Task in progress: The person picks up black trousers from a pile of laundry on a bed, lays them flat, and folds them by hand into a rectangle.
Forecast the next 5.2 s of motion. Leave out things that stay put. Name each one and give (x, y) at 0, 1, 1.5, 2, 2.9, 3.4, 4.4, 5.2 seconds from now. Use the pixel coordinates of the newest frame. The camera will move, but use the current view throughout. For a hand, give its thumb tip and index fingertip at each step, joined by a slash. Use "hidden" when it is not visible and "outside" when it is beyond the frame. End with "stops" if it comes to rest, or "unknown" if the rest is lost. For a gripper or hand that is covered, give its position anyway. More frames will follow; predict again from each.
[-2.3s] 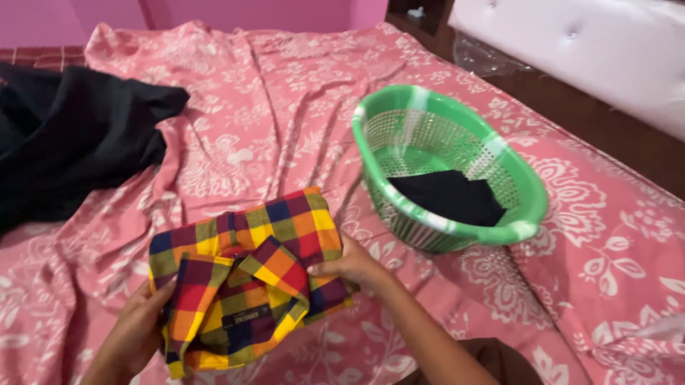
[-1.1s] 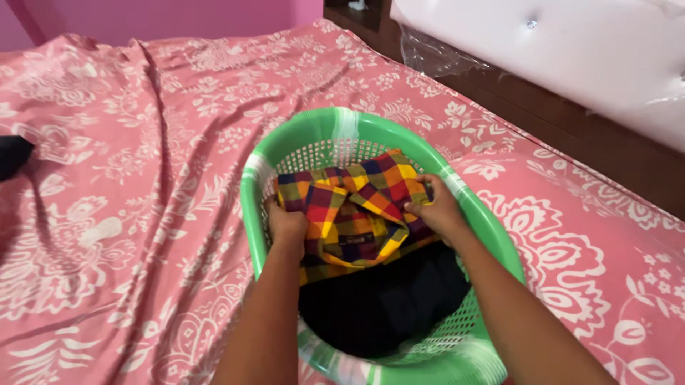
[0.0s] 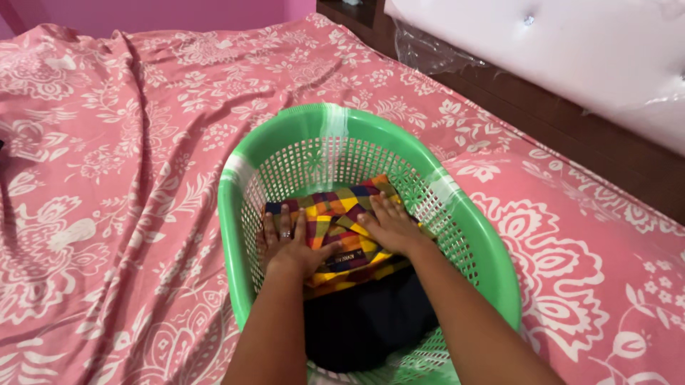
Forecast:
folded yellow and red plaid shirt: (337, 235) (342, 236) (340, 234) (338, 237) (355, 245) (365, 231) stops
left hand: (341, 245)/(302, 208) (340, 241)/(300, 212) (342, 238)/(303, 208) (340, 239)/(300, 211) (352, 268)/(316, 221) (85, 307)/(74, 260) unknown
right hand: (361, 218)/(375, 196) (405, 193)/(395, 193) (368, 196)/(374, 181) (363, 206)/(378, 190) (399, 259)/(418, 225) (282, 226)/(317, 194) unknown

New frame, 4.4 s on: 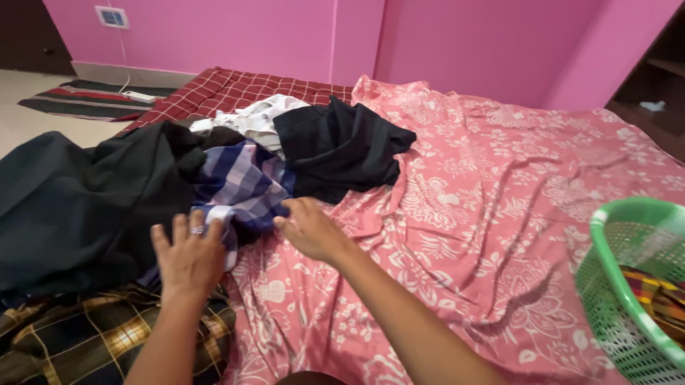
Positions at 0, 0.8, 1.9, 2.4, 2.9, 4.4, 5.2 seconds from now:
black trousers: (91, 209) (77, 206) (421, 270) (377, 283) (359, 279) (388, 302) (404, 305)
left hand: (219, 244)/(214, 216) (183, 199)/(183, 194) (605, 196)/(616, 194) (397, 257)/(394, 266) (358, 285)/(364, 294) (443, 273)/(423, 276) (453, 263)/(436, 244)
right hand: (278, 221)/(286, 202) (256, 211)/(264, 205) (600, 188)/(582, 190) (499, 283)/(493, 284) (491, 305)/(520, 279) (486, 306)/(496, 280) (517, 262)/(518, 244)

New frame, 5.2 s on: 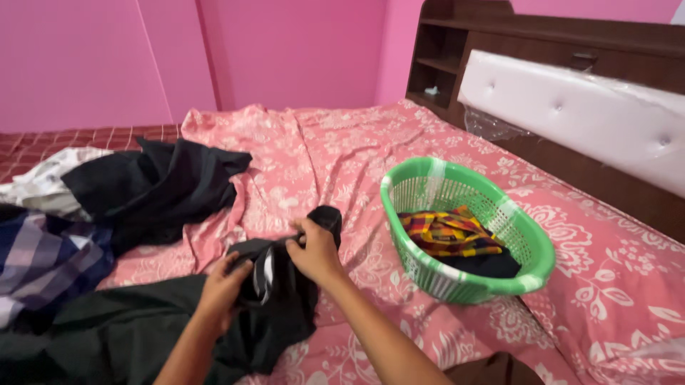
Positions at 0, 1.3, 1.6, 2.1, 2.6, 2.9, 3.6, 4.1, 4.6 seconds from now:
black trousers: (182, 319) (175, 321) (180, 325) (173, 320) (174, 324) (169, 330) (167, 319) (161, 322) (210, 317)
left hand: (252, 262)/(243, 251) (221, 295)/(210, 257) (202, 305)/(210, 267) (195, 301)/(202, 311) (239, 288)/(161, 257) (276, 297)/(241, 226) (235, 229)/(240, 226) (218, 236)/(217, 230) (234, 246)/(234, 250)
right hand: (291, 241)/(291, 226) (337, 276)/(357, 248) (343, 263)/(339, 258) (342, 240)/(335, 224) (319, 228)/(321, 209) (312, 225)/(301, 220) (243, 276)/(268, 232) (256, 291)/(265, 277) (328, 213)/(325, 200)

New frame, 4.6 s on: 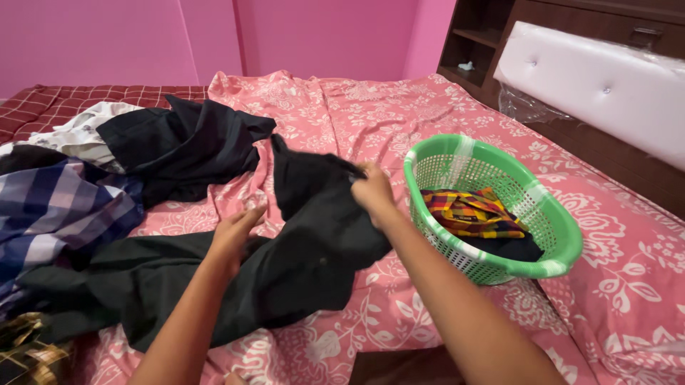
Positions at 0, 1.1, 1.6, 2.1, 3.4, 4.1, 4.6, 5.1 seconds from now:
black trousers: (236, 276) (236, 277) (246, 270) (258, 241) (297, 228) (299, 236) (284, 230) (266, 240)
left hand: (259, 210)/(259, 214) (285, 273)/(263, 248) (290, 236)/(294, 240) (262, 195)/(252, 184) (201, 219)/(199, 223) (276, 266)/(278, 265) (244, 212)/(249, 221) (213, 210)/(220, 222)
right hand: (354, 183)/(351, 170) (308, 254)/(359, 223) (321, 222)/(328, 217) (329, 169)/(337, 156) (396, 231)/(399, 232) (340, 239)/(333, 239) (285, 217)/(276, 216) (280, 244)/(287, 257)

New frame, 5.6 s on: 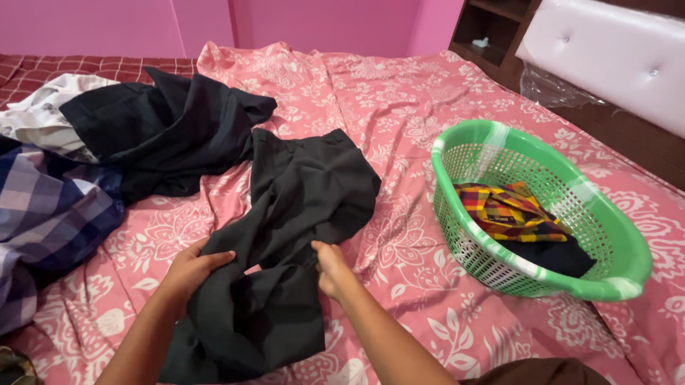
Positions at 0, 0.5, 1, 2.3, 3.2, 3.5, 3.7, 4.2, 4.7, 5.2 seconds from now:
black trousers: (276, 255) (291, 224) (307, 240) (304, 240) (310, 265) (313, 264) (313, 263) (313, 289) stops
left hand: (232, 254)/(232, 244) (196, 247)/(187, 237) (260, 270)/(260, 246) (280, 265)/(260, 261) (290, 302)/(276, 314) (285, 246)/(261, 219) (282, 262)/(278, 224) (275, 311)/(264, 313) (269, 225)/(272, 210) (250, 238)/(246, 221)
right hand: (310, 241)/(304, 246) (414, 208)/(425, 208) (371, 245)/(376, 210) (344, 243)/(340, 238) (339, 292)/(344, 297) (343, 238)/(365, 209) (348, 257)/(354, 223) (354, 306)/(371, 303) (339, 215)/(325, 199) (345, 235)/(335, 214)

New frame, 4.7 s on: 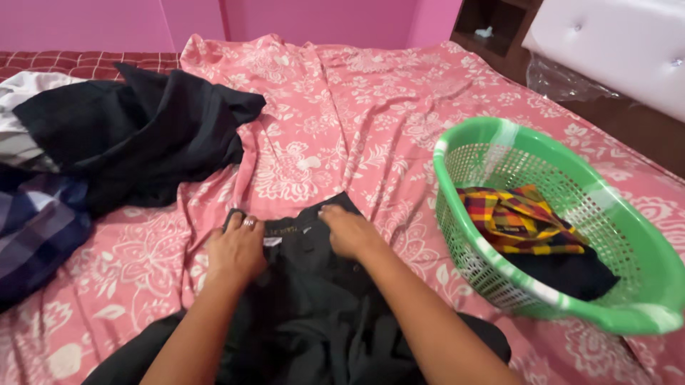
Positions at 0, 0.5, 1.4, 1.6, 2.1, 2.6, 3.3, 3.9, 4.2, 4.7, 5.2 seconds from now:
black trousers: (300, 308) (298, 309) (299, 304) (297, 302) (297, 306) (294, 307) (274, 353) (272, 356) (275, 365) (277, 340) (285, 338)
left hand: (253, 243)/(256, 224) (232, 255)/(229, 235) (231, 247)/(207, 260) (219, 258)/(214, 268) (209, 258)/(215, 267) (218, 278)/(218, 266) (190, 297)/(192, 293) (198, 311)/(196, 294) (191, 321)/(195, 297) (188, 281)/(201, 286) (204, 296)/(219, 290)
right hand: (333, 229)/(317, 211) (339, 251)/(328, 226) (332, 239)/(362, 214) (335, 248)/(368, 217) (340, 256)/(345, 243) (347, 267)/(350, 249) (341, 268)/(348, 246) (308, 273)/(341, 221) (286, 286)/(254, 231) (293, 224)/(293, 218) (260, 313)/(237, 290)

